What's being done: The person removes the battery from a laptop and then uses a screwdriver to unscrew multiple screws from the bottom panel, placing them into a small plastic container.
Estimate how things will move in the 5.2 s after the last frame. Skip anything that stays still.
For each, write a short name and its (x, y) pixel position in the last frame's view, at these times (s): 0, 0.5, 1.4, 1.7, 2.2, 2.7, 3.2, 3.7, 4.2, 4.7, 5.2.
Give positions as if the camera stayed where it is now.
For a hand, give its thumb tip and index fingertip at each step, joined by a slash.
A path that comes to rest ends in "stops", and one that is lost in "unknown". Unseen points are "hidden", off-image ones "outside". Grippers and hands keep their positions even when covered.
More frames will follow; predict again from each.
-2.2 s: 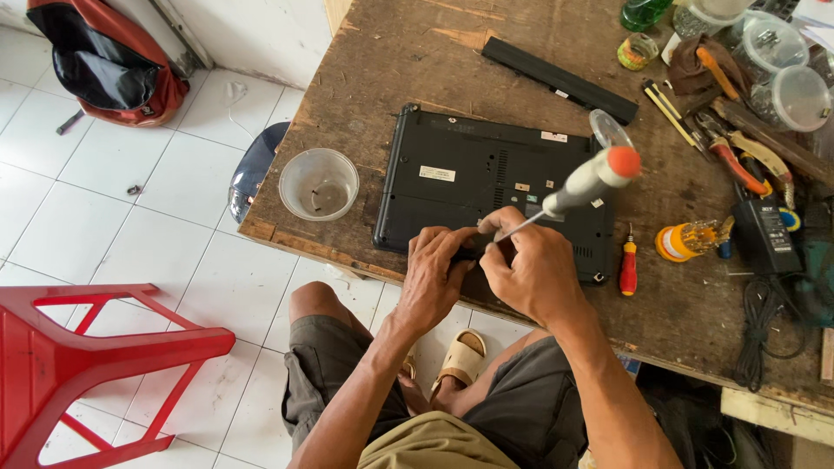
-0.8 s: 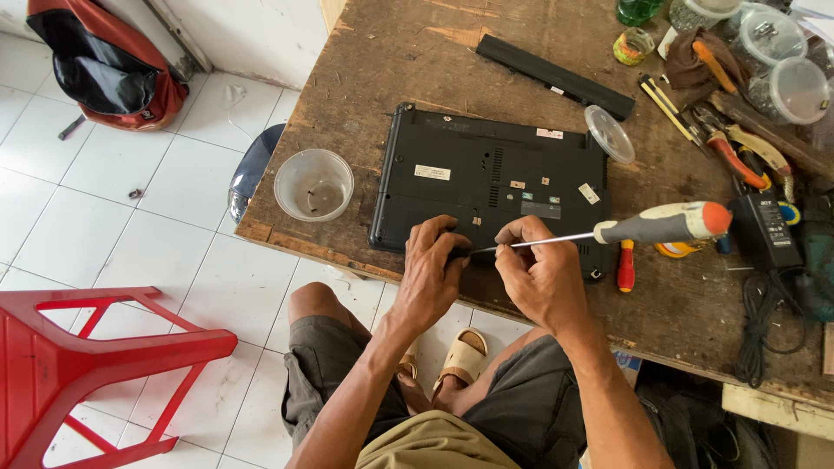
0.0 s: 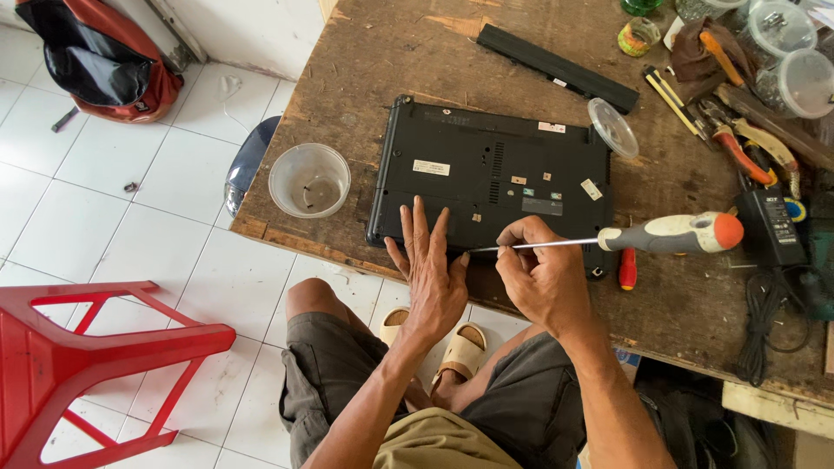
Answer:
long screwdriver with grey and white handle and orange cap: (616, 238) (565, 200) (575, 213) (573, 196) (590, 216) (632, 244) (658, 257) (670, 256) (702, 257) (641, 283) (619, 203)
left hand: (467, 255)/(449, 211) (465, 252)/(439, 204) (467, 253)/(431, 202) (470, 258)/(430, 202) (469, 251)/(429, 201) (471, 247)/(455, 211) (453, 245)/(455, 230) (479, 252)/(474, 241) (342, 187)/(343, 186) (375, 199)/(366, 171) (451, 262)/(450, 211)
right hand: (505, 250)/(500, 246) (481, 227)/(478, 220) (490, 243)/(490, 223) (484, 223)/(483, 232) (496, 242)/(496, 219) (515, 236)/(518, 212) (525, 242)/(530, 219) (522, 247)/(527, 222) (543, 239)/(552, 217) (526, 225)/(520, 214) (513, 202)/(510, 205)

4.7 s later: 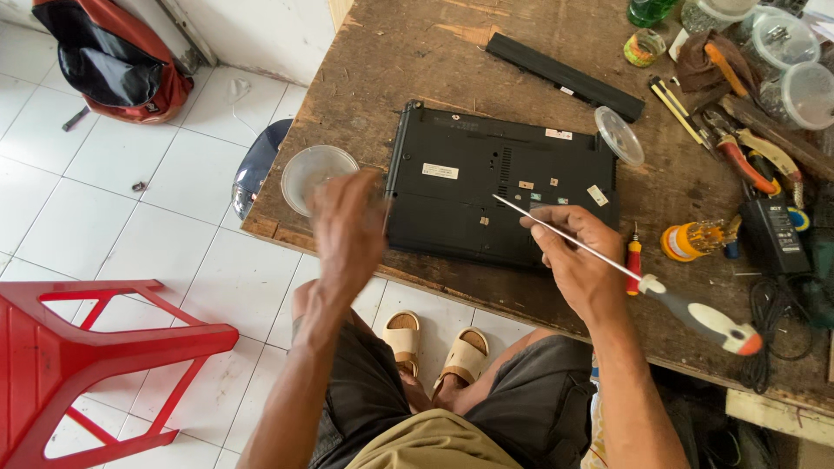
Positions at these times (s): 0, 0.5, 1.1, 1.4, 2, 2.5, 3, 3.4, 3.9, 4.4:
long screwdriver with grey and white handle and orange cap: (650, 287) (629, 207) (568, 145) (553, 137) (552, 128) (563, 132) (584, 131) (632, 125) (673, 164) (651, 198)
left hand: (387, 199)/(380, 172) (460, 263)/(460, 213) (463, 263)/(461, 213) (463, 263)/(461, 213) (464, 261)/(461, 211) (464, 263)/(460, 212) (464, 264)/(460, 213) (458, 263)/(447, 212) (442, 262)/(429, 204) (458, 231)/(431, 202)
right hand: (536, 227)/(530, 217) (524, 205)/(520, 208) (501, 189)/(505, 192) (496, 183)/(511, 195) (491, 180)/(488, 179) (496, 179)/(496, 175) (509, 184)/(508, 170) (548, 189)/(544, 168) (655, 227)/(649, 215) (638, 236)/(654, 218)

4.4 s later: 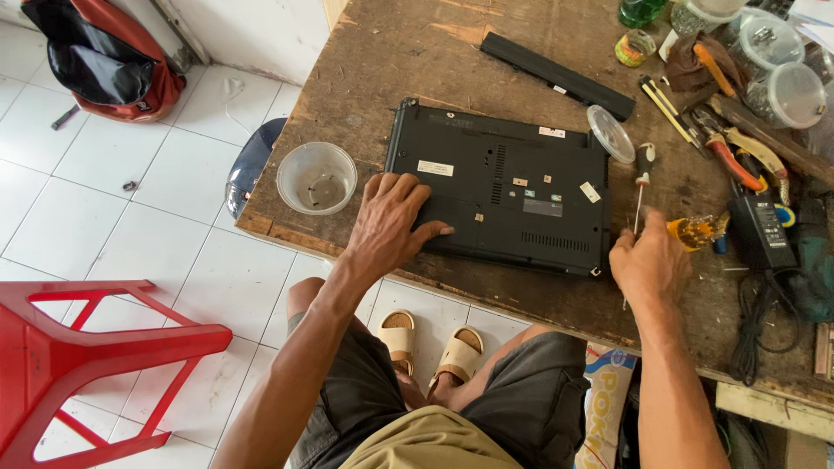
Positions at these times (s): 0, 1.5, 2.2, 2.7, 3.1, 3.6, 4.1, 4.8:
left hand: (453, 229)/(426, 200) (438, 230)/(403, 182) (443, 257)/(407, 192) (443, 255)/(406, 188) (452, 261)/(424, 195) (465, 262)/(473, 214) (465, 272)/(468, 224) (479, 179)/(457, 201)
right hand: (629, 233)/(644, 215) (470, 267)/(479, 233) (476, 263)/(482, 235) (495, 250)/(488, 231) (499, 251)/(486, 233) (499, 254)/(486, 234) (617, 281)/(623, 266) (607, 292)/(623, 278)

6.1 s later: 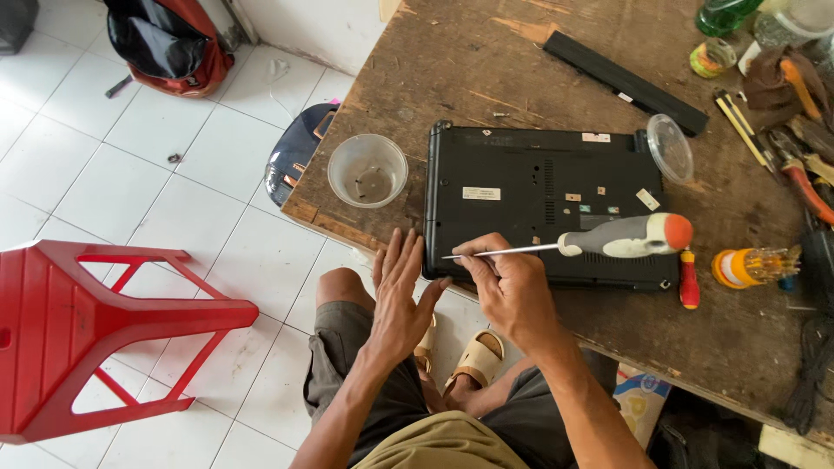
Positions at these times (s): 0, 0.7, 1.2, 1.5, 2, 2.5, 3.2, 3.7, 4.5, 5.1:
long screwdriver with grey and white handle and orange cap: (573, 244) (571, 231) (634, 234) (547, 243) (457, 195) (497, 196) (422, 208) (782, 238) (776, 291) (802, 310)
left hand: (449, 281)/(422, 238) (446, 277)/(421, 236) (443, 278)/(421, 236) (442, 275)/(422, 234) (436, 256)/(434, 234) (439, 244)/(439, 242) (413, 254)/(409, 269) (487, 268)/(482, 216) (500, 277)/(492, 211) (473, 267)/(431, 199)
right hand: (466, 257)/(459, 254) (460, 253)/(456, 256) (484, 266)/(483, 264) (453, 265)/(450, 264) (430, 237)/(434, 234) (501, 175)/(477, 163) (431, 212)/(392, 189) (758, 247)/(791, 217) (776, 307)/(790, 286) (547, 290)/(581, 242)

